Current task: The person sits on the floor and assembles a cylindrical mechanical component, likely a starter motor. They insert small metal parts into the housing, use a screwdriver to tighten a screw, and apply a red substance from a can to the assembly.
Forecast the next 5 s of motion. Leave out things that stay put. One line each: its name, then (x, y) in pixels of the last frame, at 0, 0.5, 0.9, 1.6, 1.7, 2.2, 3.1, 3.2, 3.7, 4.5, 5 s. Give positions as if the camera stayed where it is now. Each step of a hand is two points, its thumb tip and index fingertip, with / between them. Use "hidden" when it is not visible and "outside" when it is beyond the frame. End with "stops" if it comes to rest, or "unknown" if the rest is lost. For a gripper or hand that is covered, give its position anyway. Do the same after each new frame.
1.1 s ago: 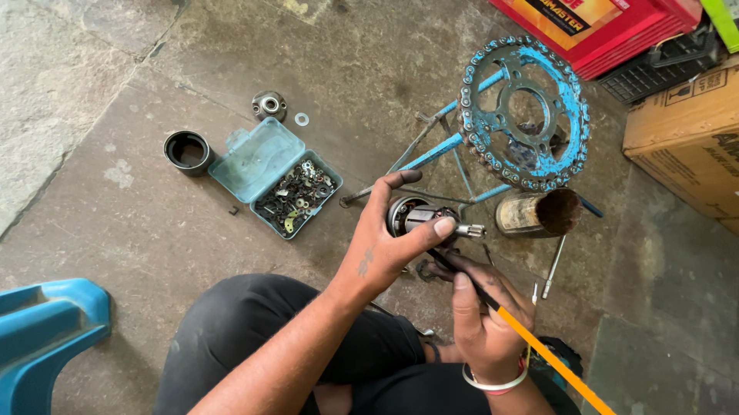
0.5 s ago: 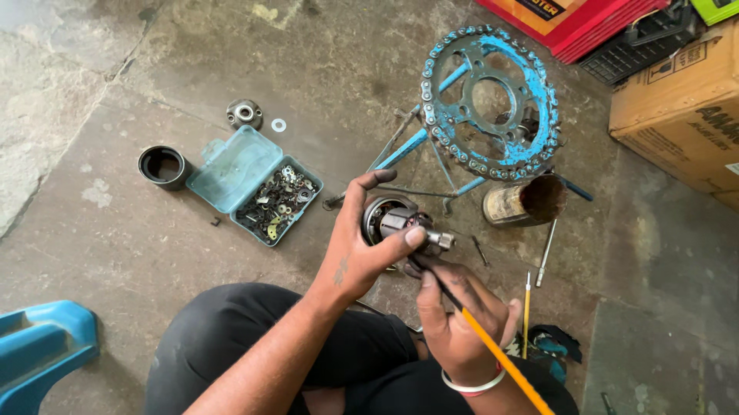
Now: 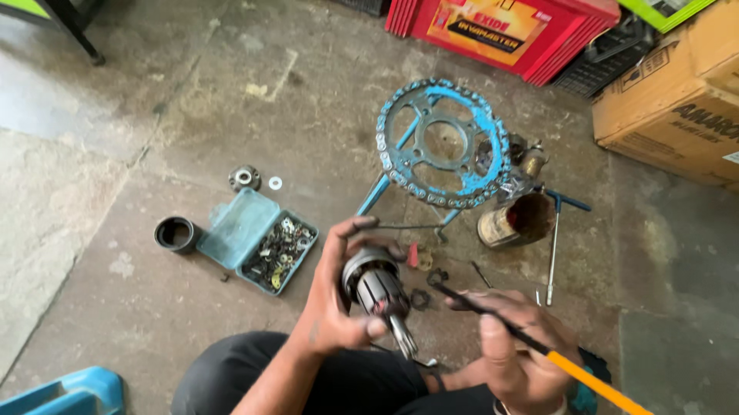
starter motor armature with end housing: (379, 288) (406, 309) (400, 311) (404, 322) (405, 323) (401, 313) (409, 311) (410, 311) (337, 249) (380, 262) (382, 266)
orange and black hacksaw blade: (545, 352) (497, 346) (495, 341) (517, 351) (519, 355) (495, 361) (528, 350) (523, 348) (405, 308) (381, 325) (381, 325)
left hand: (386, 326)/(369, 218) (416, 350)/(400, 230) (410, 352)/(402, 229) (415, 358)/(418, 249) (417, 358)/(419, 252) (407, 343)/(413, 242) (421, 346)/(410, 232) (422, 347)/(411, 232) (306, 242)/(346, 195) (398, 263)/(358, 231) (401, 270)/(363, 235)
right hand: (479, 319)/(473, 302) (458, 314)/(448, 299) (448, 307)/(441, 291) (439, 316)/(430, 295) (441, 320)/(430, 299) (433, 317)/(429, 292) (451, 312)/(443, 290) (452, 312)/(444, 290) (414, 329)/(417, 316) (416, 277)/(419, 257) (420, 260)/(423, 289)

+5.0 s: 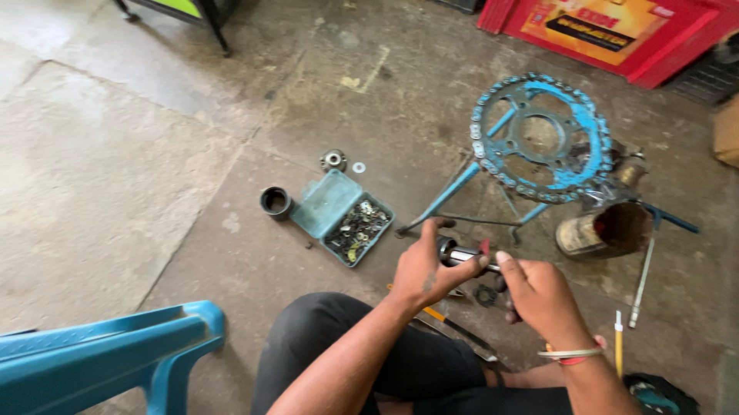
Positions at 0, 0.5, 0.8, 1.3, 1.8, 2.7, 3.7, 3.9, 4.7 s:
starter motor armature with end housing: (462, 256) (487, 259) (485, 253) (449, 248) (424, 243) (432, 242) (445, 249) (456, 250) (468, 246)
left hand: (483, 260)/(445, 224) (488, 243)/(475, 253) (478, 247)/(465, 244) (443, 222)/(454, 237) (417, 219)/(432, 228) (427, 219)/(441, 230) (439, 225)/(450, 235) (449, 228)/(452, 232) (464, 226)/(463, 225)

